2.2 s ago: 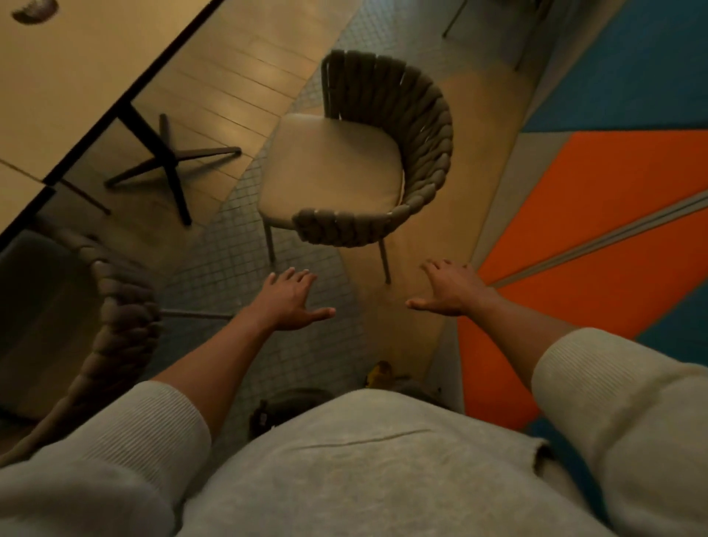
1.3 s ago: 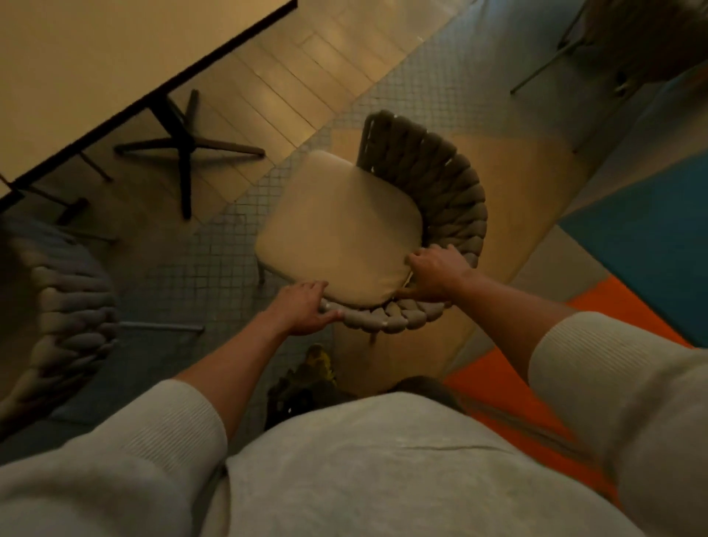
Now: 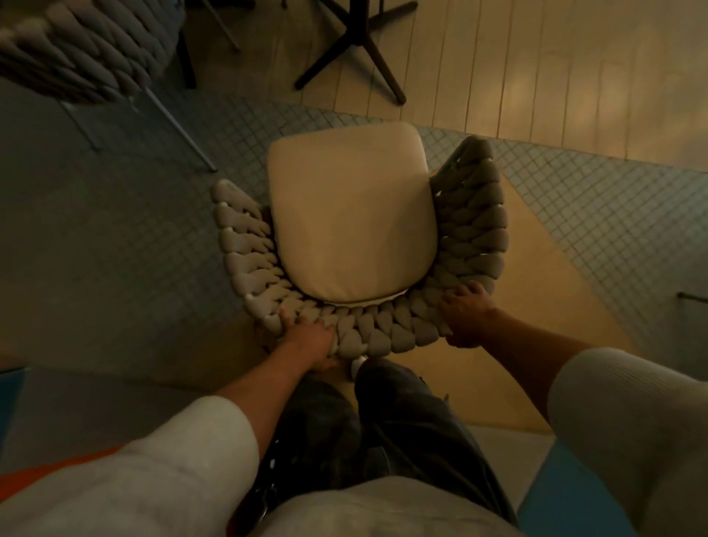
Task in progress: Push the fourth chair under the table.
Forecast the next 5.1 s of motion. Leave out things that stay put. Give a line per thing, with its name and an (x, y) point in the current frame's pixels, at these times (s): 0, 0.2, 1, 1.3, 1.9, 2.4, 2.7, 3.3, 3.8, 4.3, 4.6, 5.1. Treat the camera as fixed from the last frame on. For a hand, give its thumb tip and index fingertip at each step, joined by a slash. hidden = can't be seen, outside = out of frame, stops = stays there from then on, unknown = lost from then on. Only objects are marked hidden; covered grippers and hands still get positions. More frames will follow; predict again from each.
woven-back chair with beige seat: (357, 238) (358, 238) (330, 204) (309, 178) (288, 126) (291, 101) (293, 84) (293, 67) (286, 69) (281, 52) (288, 53) (288, 53)
left hand: (339, 363)/(330, 331) (335, 360)/(336, 327) (290, 307)/(302, 280) (264, 274)/(278, 250) (220, 200)/(234, 187) (221, 172)/(231, 154) (221, 150)/(230, 133) (216, 111)/(228, 95) (198, 95)/(211, 82) (187, 44)/(194, 39) (120, 26)/(122, 19) outside
right hand: (445, 338)/(440, 302) (448, 340)/(441, 302) (406, 297)/(395, 264) (380, 266)/(369, 236) (336, 208)/(334, 182) (338, 168)/(335, 150) (338, 145)/(333, 124) (328, 114)/(325, 91) (302, 103)/(307, 85) (293, 56)/(304, 45) (262, 20)/(272, 1) outside

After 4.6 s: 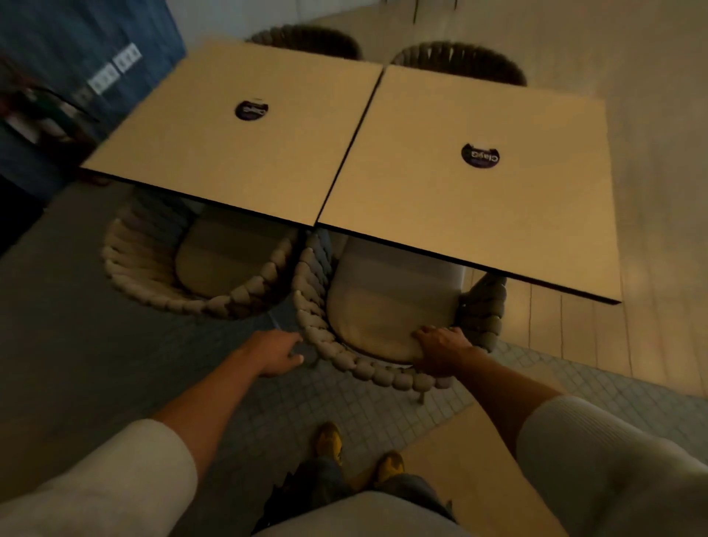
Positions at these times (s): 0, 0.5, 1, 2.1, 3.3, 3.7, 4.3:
woven-back chair with beige seat: (210, 257) (210, 257) (210, 257) (210, 257) (210, 257) (210, 257) (194, 258)
square beige table with round sticker: (249, 120) (249, 120) (249, 120) (239, 116) stops
left hand: (304, 358)/(300, 338) (218, 367)/(211, 345) (112, 296)/(112, 278) (170, 197)/(165, 202) (193, 190)/(185, 197) (151, 198)/(158, 204) (118, 259)/(109, 223)
right hand: (410, 358)/(413, 331) (350, 329)/(358, 303) (248, 281)/(271, 280) (332, 209)/(339, 225) (327, 218)/(338, 233) (264, 224)/(284, 239) (230, 278)/(263, 281)

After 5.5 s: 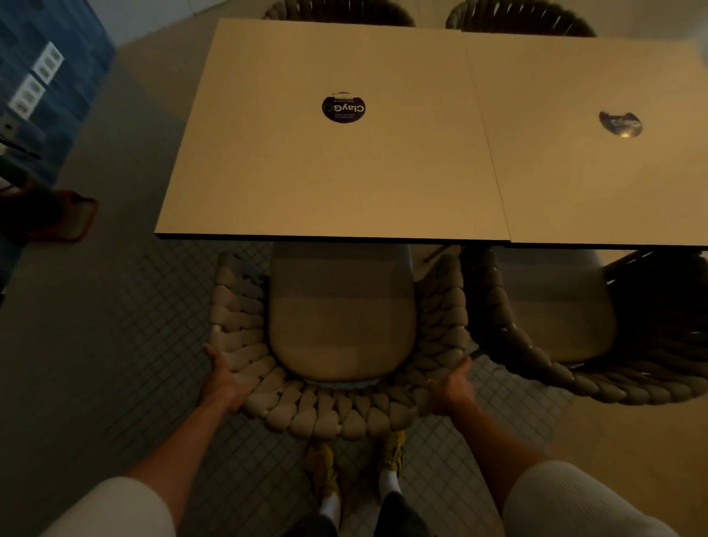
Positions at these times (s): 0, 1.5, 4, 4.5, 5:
woven-back chair with beige seat: (570, 321) (570, 321) (608, 337) (611, 334) (614, 334)
woven-back chair with beige seat: (341, 334) (332, 322) stops
left hand: (247, 389)/(207, 340) (542, 376)/(497, 358) (549, 365)/(508, 350) stops
right hand: (431, 380)/(469, 356) (690, 406)/(707, 413) outside outside outside

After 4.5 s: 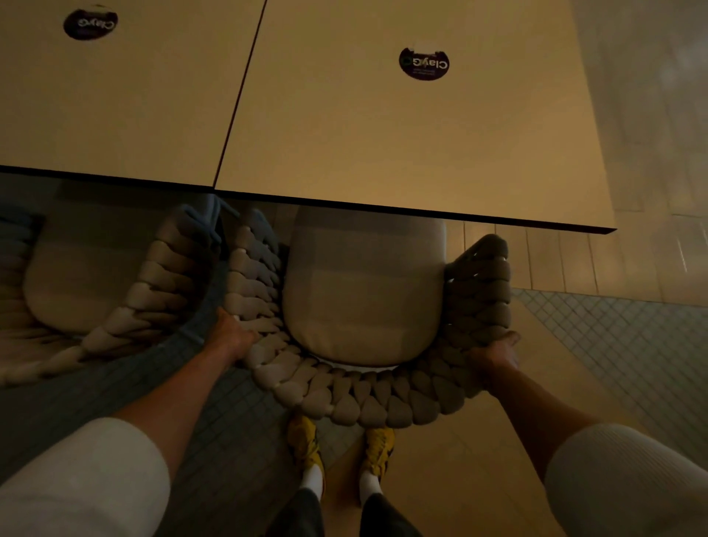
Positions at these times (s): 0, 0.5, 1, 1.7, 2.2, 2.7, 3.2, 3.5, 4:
woven-back chair with beige seat: (367, 310) (368, 310) (369, 308) (372, 310) (372, 310) (376, 312) (389, 291) stops
left hand: (256, 335)/(224, 311) (257, 337)/(223, 311) (259, 336)/(233, 316) (264, 336)/(232, 318) (264, 337)/(232, 318) (272, 336)/(236, 320) (153, 335)/(133, 331) (11, 344)/outside outside
right hand: (470, 348)/(514, 335) (474, 352)/(507, 335) (471, 352)/(506, 336) (472, 354)/(509, 337) (474, 357)/(511, 338) (462, 350)/(512, 336) (326, 338)/(340, 347) (193, 329)/(217, 342) (72, 309)/(132, 314)

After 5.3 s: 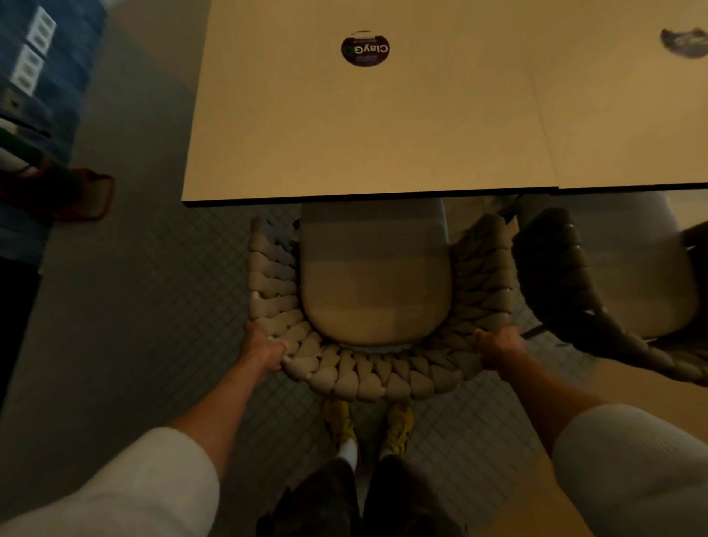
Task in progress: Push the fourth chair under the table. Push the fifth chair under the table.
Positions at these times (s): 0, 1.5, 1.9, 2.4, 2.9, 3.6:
woven-back chair with beige seat: (378, 297) (404, 283) (404, 283) hidden hidden hidden
left hand: (286, 348)/(267, 327) (166, 352)/(155, 347) outside outside outside outside
right hand: (469, 331)/(502, 336) (280, 323)/(300, 304) (124, 279)/(157, 258) (69, 107)/(104, 102) outside outside

